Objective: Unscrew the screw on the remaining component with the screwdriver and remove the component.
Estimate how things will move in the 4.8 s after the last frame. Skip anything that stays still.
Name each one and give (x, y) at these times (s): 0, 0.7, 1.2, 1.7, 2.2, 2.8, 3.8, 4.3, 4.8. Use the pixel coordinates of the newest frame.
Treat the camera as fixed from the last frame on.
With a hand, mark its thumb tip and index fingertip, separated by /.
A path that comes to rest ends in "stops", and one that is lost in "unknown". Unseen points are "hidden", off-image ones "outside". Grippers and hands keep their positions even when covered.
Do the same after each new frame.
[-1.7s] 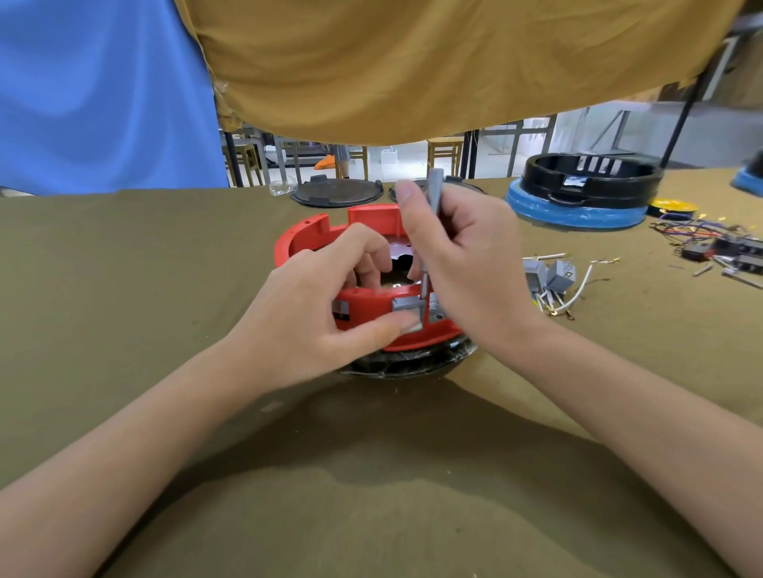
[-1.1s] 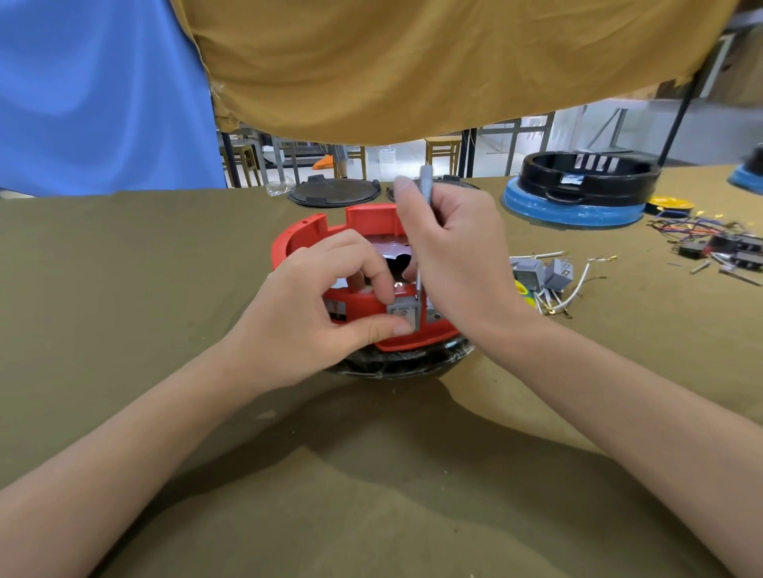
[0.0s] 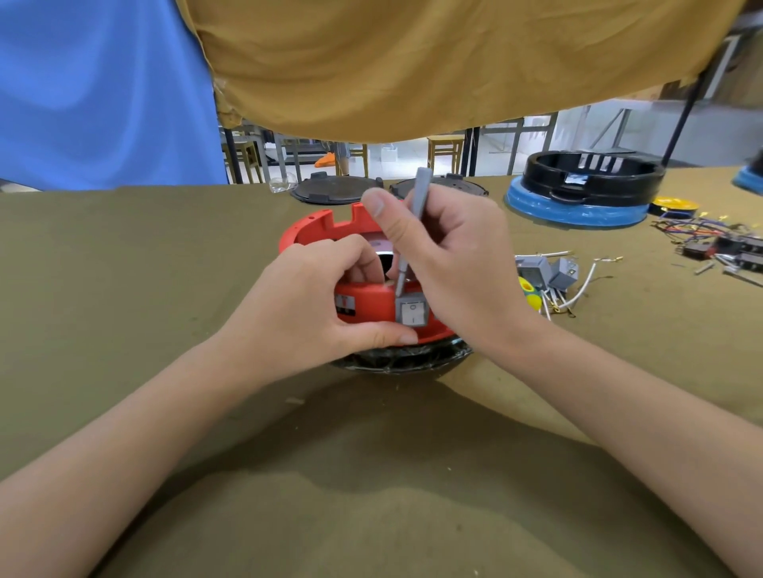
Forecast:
slim grey metal screwdriver: (411, 231) (389, 240) (381, 248) (451, 222) (448, 226) (441, 224) (438, 227) (425, 230) (441, 230)
left hand: (421, 337)/(377, 289) (426, 333)/(374, 301) (426, 335)/(396, 292) (424, 319)/(383, 285) (420, 318)/(398, 310) (421, 318)/(400, 312) (420, 322)/(402, 312) (420, 321)/(399, 315) (416, 320)/(396, 314)
right hand: (378, 192)/(401, 245) (351, 196)/(393, 250) (338, 210)/(374, 260) (433, 160)/(447, 230) (435, 175)/(436, 250) (418, 175)/(428, 247) (416, 187)/(420, 253) (404, 183)/(418, 248) (421, 183)/(426, 257)

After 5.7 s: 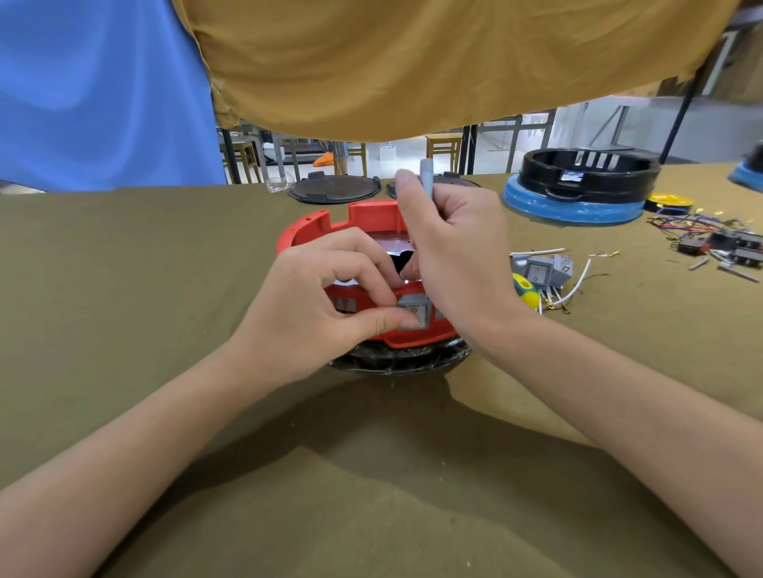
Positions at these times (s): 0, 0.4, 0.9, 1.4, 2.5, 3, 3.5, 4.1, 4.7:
red round housing with metal chassis: (381, 282) (383, 283) (383, 284) (386, 288) (301, 281) (295, 285) (293, 292) (294, 299) (300, 297)
slim grey metal screwdriver: (427, 220) (415, 227) (404, 235) (378, 239) (419, 264) (426, 298) (419, 288) (442, 300) (438, 288)
grey rocker switch: (414, 311) (416, 310) (423, 259) stops
left hand: (413, 317)/(392, 313) (417, 320)/(394, 312) (415, 333)/(369, 312) (420, 333)/(379, 308) (387, 289)/(371, 289) (377, 281)/(374, 284) (400, 285)/(376, 286) (408, 290)/(388, 290) (406, 291)/(390, 287)
right hand: (405, 169)/(419, 245) (390, 180)/(413, 248) (363, 202)/(387, 249) (334, 199)/(380, 253) (424, 274)/(428, 270) (429, 295)/(428, 299) (415, 293)/(424, 292) (422, 276)/(420, 264) (441, 281)/(430, 279)

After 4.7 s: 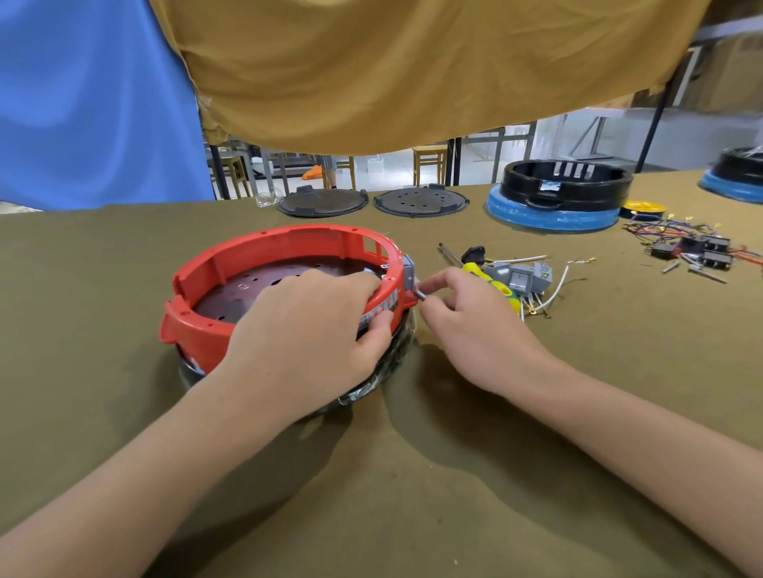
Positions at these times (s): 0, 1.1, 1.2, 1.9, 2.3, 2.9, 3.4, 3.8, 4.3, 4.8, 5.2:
red round housing with metal chassis: (290, 310) (286, 313) (286, 312) (288, 309) (284, 310) (292, 312) (289, 310) (306, 310) (286, 309) (307, 312) (304, 309)
slim grey metal screwdriver: (423, 297) (436, 302) (423, 299) (418, 290) (419, 292) (419, 294) (416, 297) (435, 268) (414, 303) hidden hidden
grey rocker switch: (408, 272) (408, 272) (408, 272) (408, 272) (408, 272) (408, 272) (408, 272) (408, 272) (408, 272) (424, 277) (419, 272)
left hand: (391, 301)/(377, 297) (397, 306)/(378, 294) (397, 304)/(380, 289) (398, 306)/(375, 302) (398, 305)/(378, 297) (400, 310)/(388, 295) (400, 307)/(383, 300) (404, 312)/(397, 296) (393, 305)/(383, 278) (404, 314)/(395, 299) (405, 312)/(393, 296)
right hand: (426, 291)/(415, 288) (417, 290)/(397, 291) (416, 289)/(399, 280) (420, 290)/(398, 273) (402, 302)/(391, 282) (421, 292)/(403, 272) (417, 301)/(393, 270) (433, 276)/(410, 253) (411, 301)/(405, 287) (429, 283)/(412, 275) (418, 279)/(421, 280)

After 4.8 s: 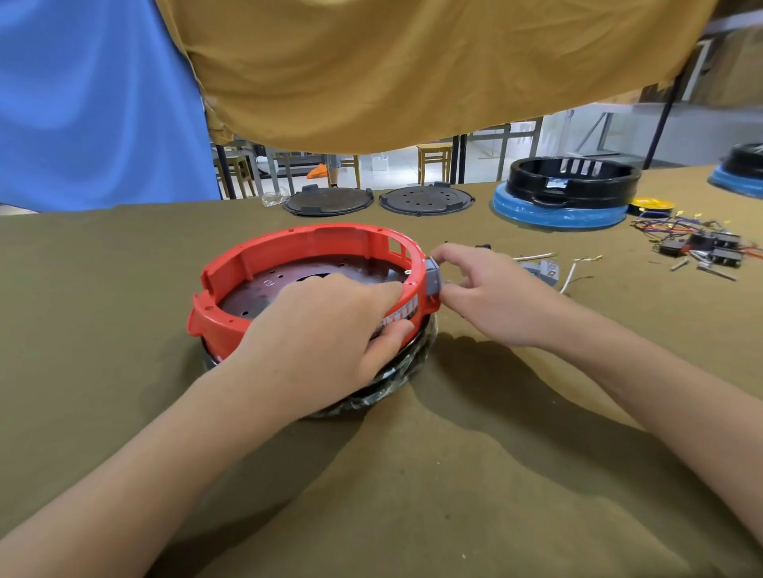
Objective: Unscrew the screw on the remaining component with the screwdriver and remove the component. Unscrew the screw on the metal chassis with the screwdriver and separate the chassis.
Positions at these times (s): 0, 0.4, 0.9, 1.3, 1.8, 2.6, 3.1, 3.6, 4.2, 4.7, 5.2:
red round housing with metal chassis: (316, 310) (313, 307) (309, 306) (308, 300) (335, 298) (342, 298) (344, 305) (347, 255) (357, 248) (357, 233) (360, 212)
slim grey metal screwdriver: hidden hidden hidden (498, 242) (537, 245) (493, 244) (472, 318) stops
grey rocker switch: (433, 275) (428, 270) (429, 272) (469, 227) (517, 248) hidden hidden hidden hidden hidden hidden
left hand: (413, 312)/(403, 297) (413, 310)/(400, 294) (397, 311)/(391, 302) (405, 306)/(384, 300) (402, 321)/(381, 320) (355, 251)/(333, 287) (254, 281)/(257, 271) (244, 243)/(248, 201) (258, 223)/(269, 215) (251, 222)/(259, 208) (250, 206)/(258, 170)
right hand: (436, 281)/(419, 273) (425, 277)/(428, 279) (424, 279)/(426, 277) (462, 234)/(469, 224) (521, 252)/(507, 226) (480, 250)/(464, 233) (456, 265)/(443, 272) (446, 235)/(441, 220) (474, 230)/(460, 203) (472, 220)/(478, 188) (468, 261)/(444, 229)

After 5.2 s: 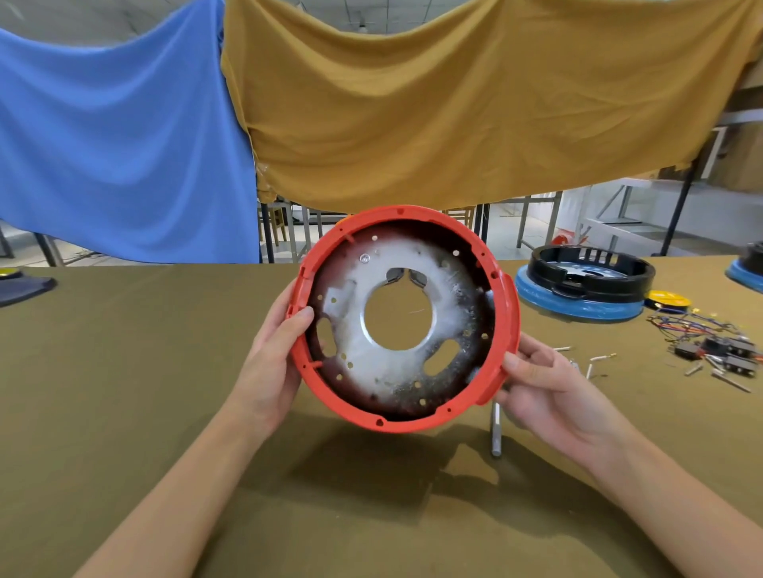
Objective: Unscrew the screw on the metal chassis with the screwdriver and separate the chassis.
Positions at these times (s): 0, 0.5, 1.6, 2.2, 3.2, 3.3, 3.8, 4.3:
red round housing with metal chassis: (402, 318) (407, 317) (382, 356) (374, 364) (385, 347) (387, 347) (404, 346) (424, 357)
green and yellow screwdriver: (509, 381) (509, 381) (509, 381) (497, 365) (522, 318) (507, 299) (359, 336) (383, 328)
left hand: (313, 311)/(319, 276) (316, 310)/(319, 282) (295, 369)/(314, 353) (296, 370)/(307, 350) (300, 359)/(303, 299) (302, 355)/(304, 296) (317, 330)/(324, 307) (328, 347)/(356, 340)
right hand: (493, 370)/(471, 333) (500, 357)/(484, 314) (422, 428)/(424, 399) (505, 378)/(497, 359) (489, 319)/(492, 317) (471, 315)/(488, 315) (348, 397)/(362, 368) (363, 357)/(375, 355)

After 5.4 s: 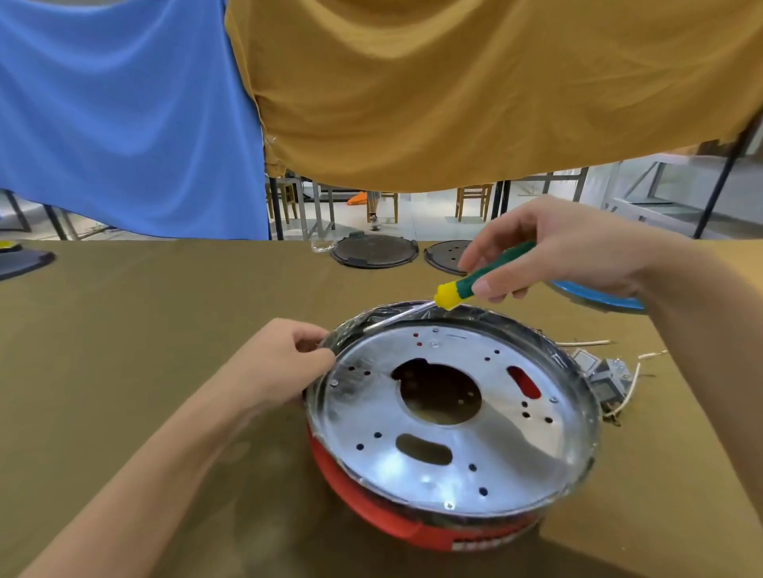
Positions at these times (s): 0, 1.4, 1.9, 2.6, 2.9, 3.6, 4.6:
red round housing with metal chassis: (451, 417) (479, 443) (470, 440) (433, 401) stops
green and yellow screwdriver: (464, 288) (445, 279) (374, 255) (333, 250) (324, 247) stops
left hand: (327, 356)/(352, 362) (346, 353)/(383, 347) (355, 352)/(385, 338) (318, 354)/(346, 331) stops
right hand: (472, 292)/(462, 274) (430, 257)/(457, 243) (338, 180)/(361, 181) (295, 184)/(352, 195) (303, 195)/(316, 198) (298, 200)/(320, 191) (315, 206)/(314, 201)

